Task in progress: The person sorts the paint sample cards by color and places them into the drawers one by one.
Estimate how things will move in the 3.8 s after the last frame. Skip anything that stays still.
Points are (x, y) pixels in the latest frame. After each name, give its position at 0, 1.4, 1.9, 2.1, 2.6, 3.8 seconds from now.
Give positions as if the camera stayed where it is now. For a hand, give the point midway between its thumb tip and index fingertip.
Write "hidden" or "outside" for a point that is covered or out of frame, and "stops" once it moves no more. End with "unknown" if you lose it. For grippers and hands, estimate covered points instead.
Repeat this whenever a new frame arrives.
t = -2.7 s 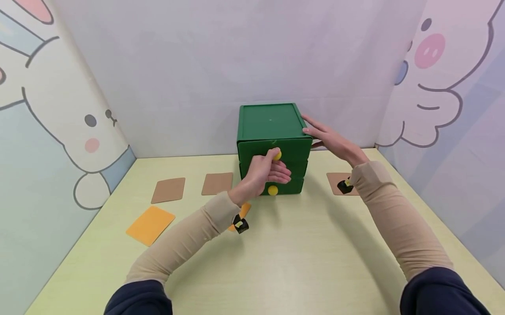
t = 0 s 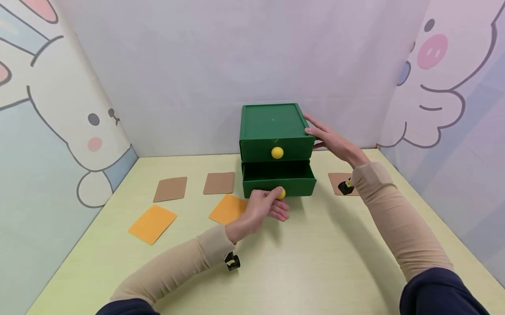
green middle drawer with yellow knob: (278, 181) (280, 192) stops
orange paint sample card: (229, 211) (229, 211) (229, 211) (234, 212) (234, 210) (219, 188)
left hand: (286, 196) (289, 225) (244, 241) (235, 216) (233, 213) (213, 191)

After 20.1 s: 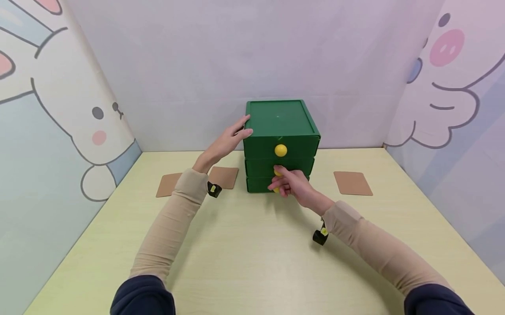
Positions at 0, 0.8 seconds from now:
right hand: (274, 176) (292, 159)

